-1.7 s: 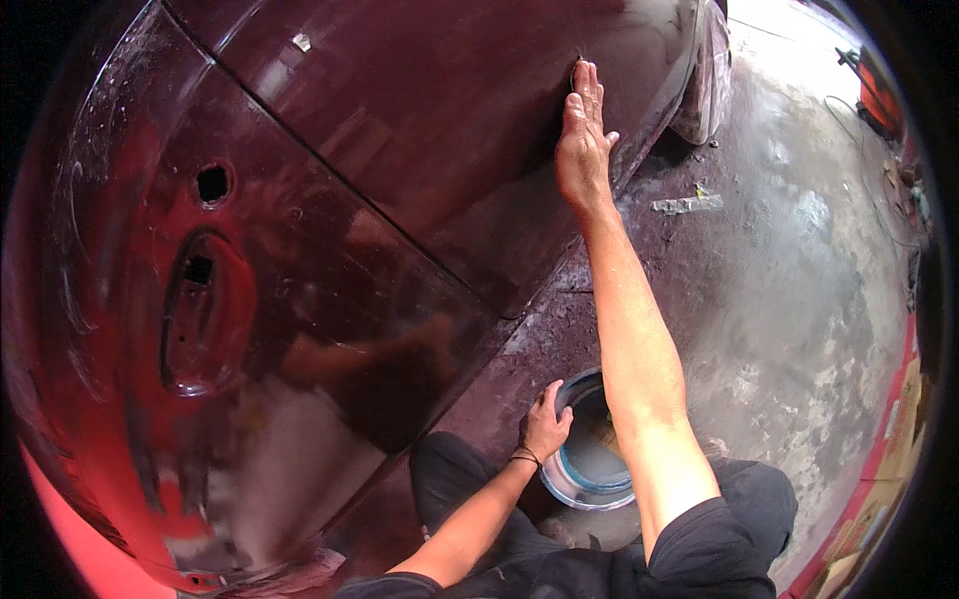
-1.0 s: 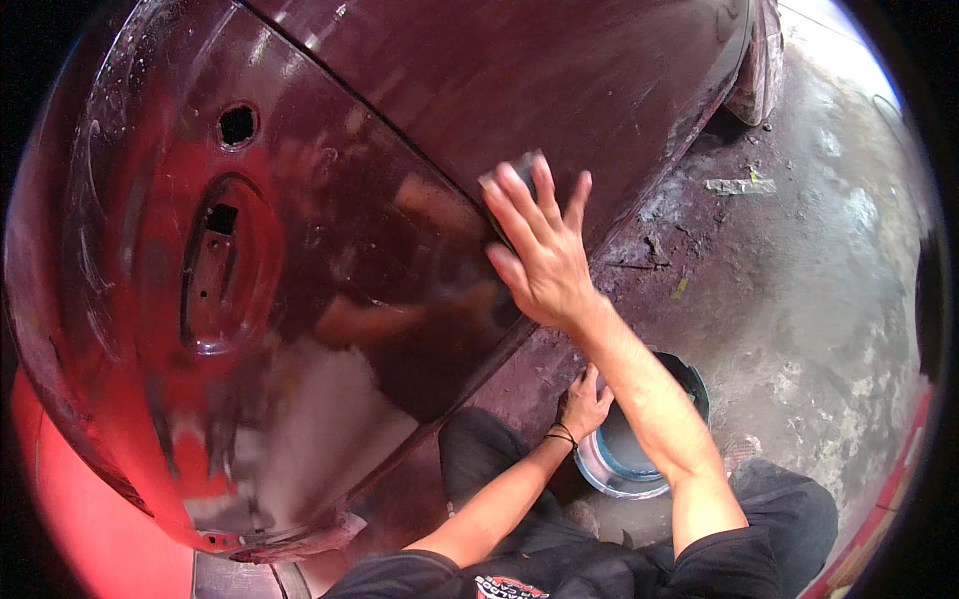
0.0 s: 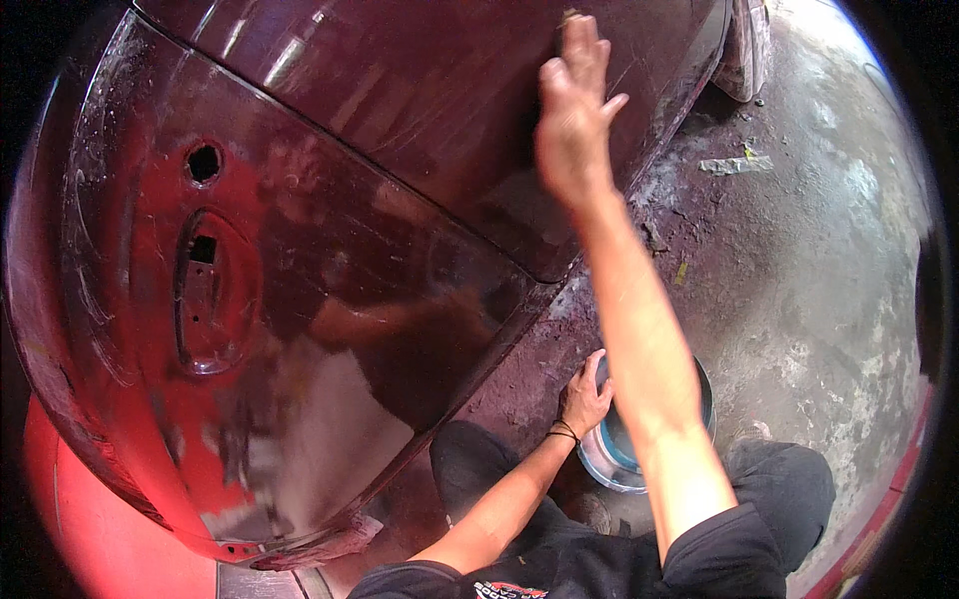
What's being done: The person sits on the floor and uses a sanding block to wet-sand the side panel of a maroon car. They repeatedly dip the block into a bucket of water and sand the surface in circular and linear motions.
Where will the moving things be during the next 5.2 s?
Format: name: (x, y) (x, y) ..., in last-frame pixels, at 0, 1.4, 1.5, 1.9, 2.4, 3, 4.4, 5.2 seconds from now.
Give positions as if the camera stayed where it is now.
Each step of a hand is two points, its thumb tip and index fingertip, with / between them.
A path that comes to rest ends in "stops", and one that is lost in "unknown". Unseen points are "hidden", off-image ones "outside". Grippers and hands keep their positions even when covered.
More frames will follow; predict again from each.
dark sandpaper-wrapped sanding block: (571, 36) (609, 84) (531, 174) (561, 145) (507, 212) (529, 245) (538, 274) (554, 215)
right hand: (530, 95)/(541, 36) (580, 123)/(601, 83) (521, 209)/(546, 156) (538, 189)/(559, 137) (485, 267)/(472, 216) (502, 282)/(492, 233) (512, 291)/(535, 246) (534, 254)/(550, 204)

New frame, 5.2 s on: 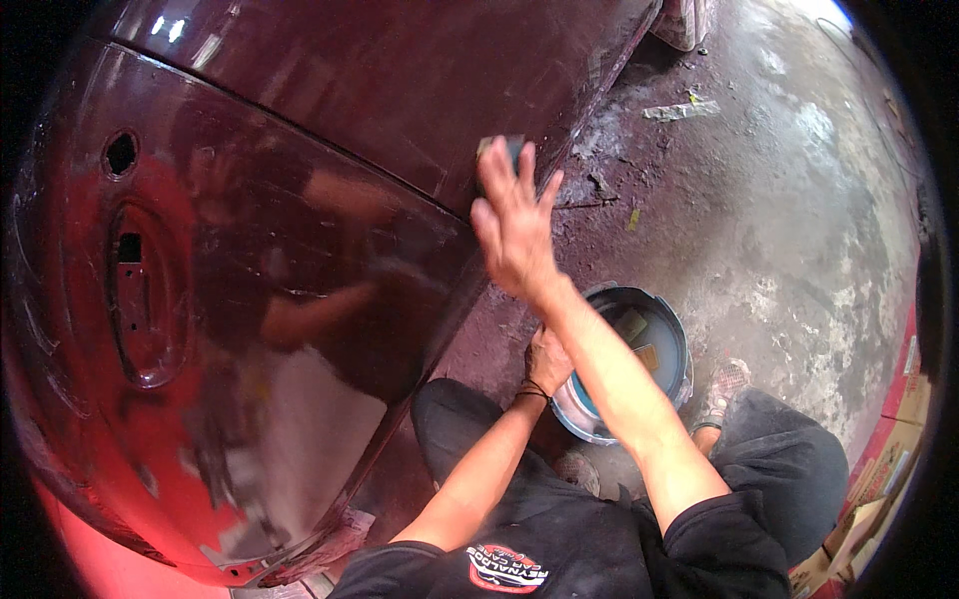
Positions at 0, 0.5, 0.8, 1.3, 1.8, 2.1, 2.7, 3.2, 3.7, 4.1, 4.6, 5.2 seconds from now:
dark sandpaper-wrapped sanding block: (502, 163) (487, 219) (448, 157) (515, 88) (536, 72) (581, 12) outside outside (553, 14) outside (606, 245) hidden
left hand: (581, 339)/(566, 309) (589, 335)/(568, 303) (578, 340)/(560, 311) (579, 334)/(564, 307) (573, 336)/(565, 310) (576, 334)/(569, 309) (569, 336)/(562, 312) (566, 337)/(558, 312) (565, 338)/(557, 315) (571, 331)/(565, 314) (602, 306)/(595, 291) (587, 433)/(608, 410)
right hand: (484, 206)/(496, 153) (466, 258)/(459, 209) (414, 223)/(422, 154) (490, 133)/(513, 80) (525, 103)/(546, 62) (566, 33)/(580, 8) outside (500, 13)/outside (543, 38)/(560, 3) (594, 2)/outside (628, 227)/(606, 224) (654, 352)/(659, 332)

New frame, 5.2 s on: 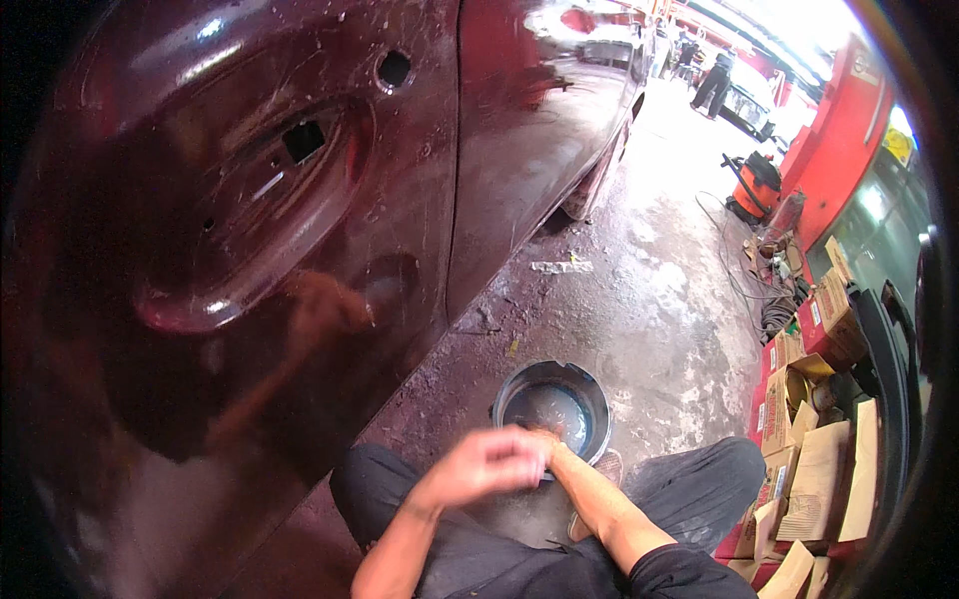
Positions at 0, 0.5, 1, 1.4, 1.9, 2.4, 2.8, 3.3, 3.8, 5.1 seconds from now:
dark sandpaper-wrapped sanding block: hidden hidden hidden hidden (565, 95) (603, 31) (599, 68) (565, 125) (546, 173) (585, 218)
left hand: (533, 476)/(542, 460) outside outside outside (547, 189)/(575, 158) (508, 14)/outside (500, 33)/outside (489, 37)/outside (494, 33)/outside (514, 371)/(499, 377)
right hand: (524, 450)/(524, 436) (522, 437)/(522, 435) (520, 426)/(518, 423) (537, 404)/(524, 399) (542, 113)/(563, 91) (571, 30)/(574, 13) (573, 76)/(584, 63) (544, 132)/(562, 121) (536, 178)/(547, 167) (586, 218)/(577, 217)

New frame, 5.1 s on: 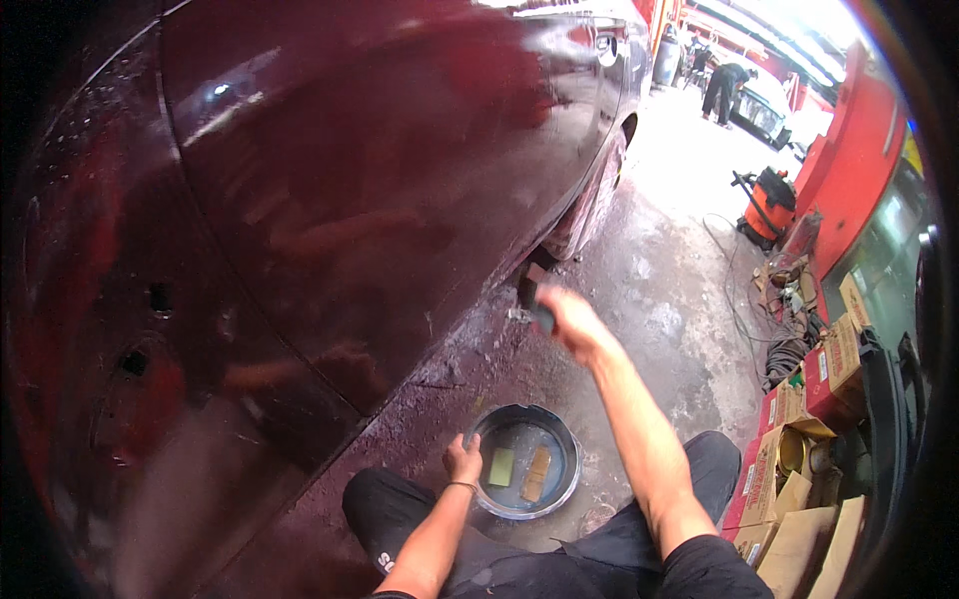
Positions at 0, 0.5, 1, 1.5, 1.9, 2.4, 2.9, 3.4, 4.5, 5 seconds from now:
dark sandpaper-wrapped sanding block: (538, 297) (536, 54) (572, 59) (563, 48) (543, 48) (492, 14) (559, 31) (563, 10) (241, 107) (214, 83)
left hand: (478, 436)/(465, 438) (501, 431)/(488, 434) (515, 434)/(503, 434) (508, 434)/(497, 435) (498, 430)/(485, 430) (494, 427)/(480, 427) (513, 432)/(504, 432) (512, 426)/(501, 424) (491, 428)/(479, 424) (495, 430)/(482, 426)
right hand: (537, 299)/(533, 294) (499, 82)/(511, 43) (552, 74)/(559, 44) (541, 49)/(560, 27) (532, 55)/(545, 29) (473, 38)/outside (552, 39)/(555, 15) (561, 20)/(553, 4) (287, 182)/(235, 94) (217, 165)/(216, 72)

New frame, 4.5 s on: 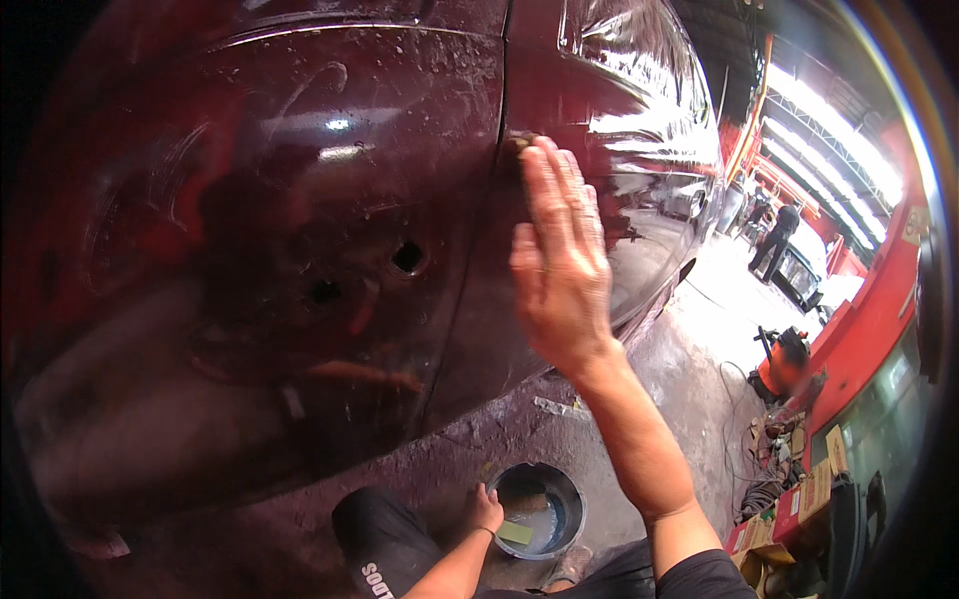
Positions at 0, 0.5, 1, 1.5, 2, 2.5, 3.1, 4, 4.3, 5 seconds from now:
dark sandpaper-wrapped sanding block: (527, 162) (520, 130) (660, 123) (657, 142) (637, 152) (558, 158) (541, 120) (538, 87) (625, 98) (658, 164)
left hand: (495, 490)/(484, 484) (498, 493)/(486, 486) (515, 500)/(501, 492) (507, 497)/(491, 492) (498, 495)/(483, 489) (484, 489)/(470, 484) (495, 493)/(481, 488) (490, 494)/(476, 488) (499, 492)/(484, 486) (500, 495)/(486, 490)
right hand: (526, 233)/(536, 153) (493, 190)/(519, 120) (638, 134)/(644, 107) (638, 147)/(644, 121) (619, 169)/(637, 135) (520, 214)/(552, 150) (515, 143)/(540, 82) (527, 112)/(542, 62) (606, 102)/(618, 77) (643, 177)/(659, 146)

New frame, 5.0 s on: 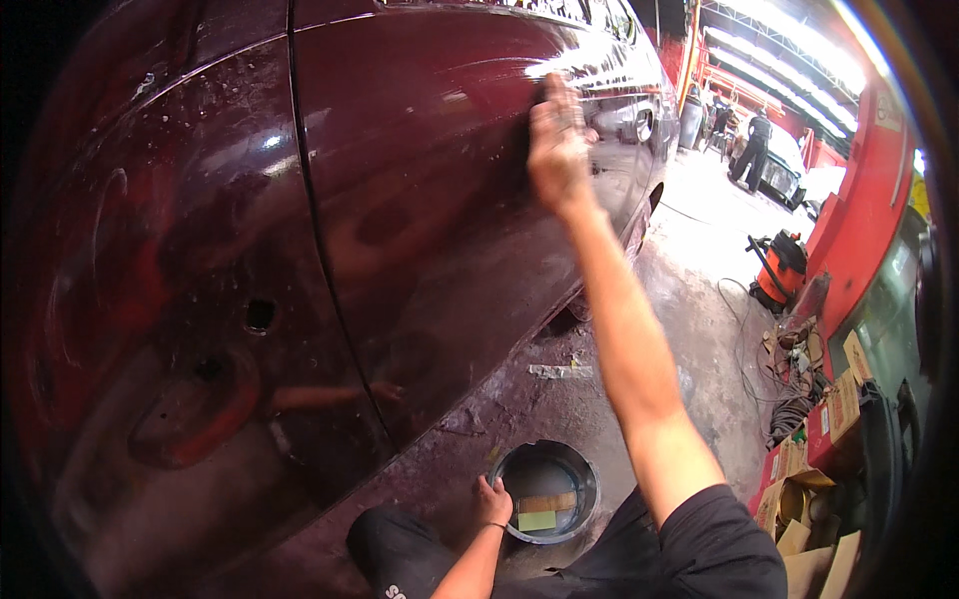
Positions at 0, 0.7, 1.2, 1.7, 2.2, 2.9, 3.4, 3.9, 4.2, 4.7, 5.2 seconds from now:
dark sandpaper-wrapped sanding block: (550, 94) (559, 198) (566, 188) (574, 175) (607, 119) (509, 169) (546, 190) (559, 221) (496, 300) (497, 313) (504, 311)
left hand: (498, 479)/(485, 476) (481, 480)/(469, 476) (497, 481)/(484, 478) (496, 479)/(481, 475) (512, 486)/(498, 480) (472, 484)/(458, 478) (468, 486)/(453, 480) (473, 488)/(452, 476) (482, 325)/(494, 296) (424, 236)/(449, 200) (435, 238)/(459, 202)
right hand: (534, 114)/(546, 75) (568, 220)/(558, 192) (530, 508)/(535, 508) (555, 180)/(566, 150) (579, 127)/(596, 102) (485, 202)/(508, 154) (518, 214)/(542, 182) (539, 233)/(563, 213) (470, 307)/(502, 282) (471, 323)/(500, 299) (481, 323)/(505, 300)

